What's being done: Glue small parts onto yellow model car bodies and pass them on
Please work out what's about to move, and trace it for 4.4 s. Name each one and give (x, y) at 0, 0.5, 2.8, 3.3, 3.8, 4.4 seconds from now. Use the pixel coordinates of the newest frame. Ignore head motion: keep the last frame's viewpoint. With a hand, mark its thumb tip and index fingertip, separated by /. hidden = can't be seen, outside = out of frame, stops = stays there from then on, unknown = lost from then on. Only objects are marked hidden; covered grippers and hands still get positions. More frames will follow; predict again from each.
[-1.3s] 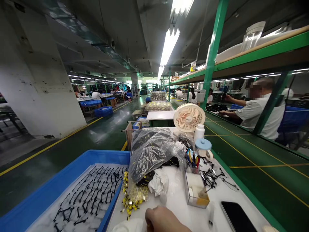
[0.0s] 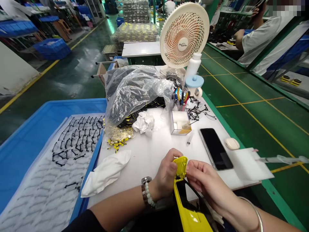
yellow model car body: (188, 203) (187, 202) (188, 198) (188, 198) (187, 197) (183, 189)
translucent glue bottle: (149, 131) (149, 131) hidden hidden hidden (152, 139)
left hand: (174, 162)/(182, 163) (170, 163)/(184, 174) (169, 155)/(183, 169) (170, 155)/(183, 170) (169, 156)/(183, 169) (167, 154)/(182, 168)

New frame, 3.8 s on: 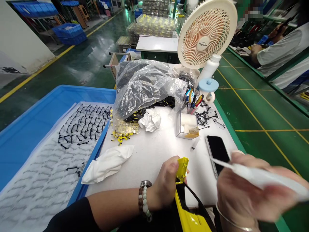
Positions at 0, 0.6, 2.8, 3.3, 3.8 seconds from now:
yellow model car body: (189, 205) (186, 196) (183, 190) (188, 202) (186, 200)
large syringe with pink tip: (292, 183) (292, 183) (292, 183) (244, 180) (194, 177)

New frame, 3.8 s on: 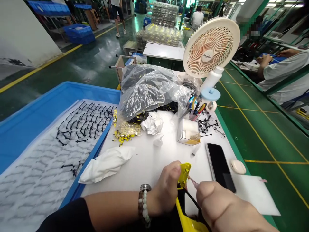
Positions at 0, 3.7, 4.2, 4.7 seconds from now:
yellow model car body: (187, 206) (186, 201) stops
large syringe with pink tip: (196, 184) hidden (304, 194) (304, 194)

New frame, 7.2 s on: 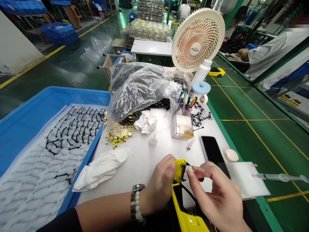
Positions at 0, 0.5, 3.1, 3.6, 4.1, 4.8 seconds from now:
yellow model car body: (186, 205) (181, 202) (191, 204) (192, 203) (194, 203) (190, 200)
thin black plastic strut: (184, 171) (183, 164) hidden hidden hidden hidden
left hand: (175, 163)/(177, 177) (176, 174)/(176, 178) (190, 217)/(198, 186) (191, 209)/(201, 187) (193, 196)/(198, 184) (188, 185)/(185, 183)
right hand: (191, 175)/(199, 184) (187, 175)/(191, 181) unknown

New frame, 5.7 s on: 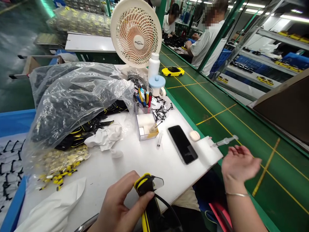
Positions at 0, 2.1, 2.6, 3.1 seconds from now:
yellow model car body: (154, 209) (166, 228) (162, 225) (174, 226)
left hand: (147, 190)/(147, 190) outside outside outside
right hand: (264, 156)/(245, 149) (171, 213)/(171, 209) outside/(171, 215) (204, 225)/(176, 217)

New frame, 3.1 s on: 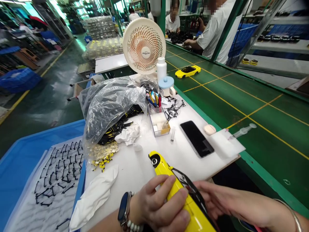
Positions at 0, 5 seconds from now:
translucent glue bottle: (138, 148) (146, 148)
crumpled white tissue: (128, 135) (134, 144)
left hand: (181, 214)/(179, 215) (131, 139)/(135, 138)
right hand: (206, 197)/(186, 194) (139, 151)/(137, 149)

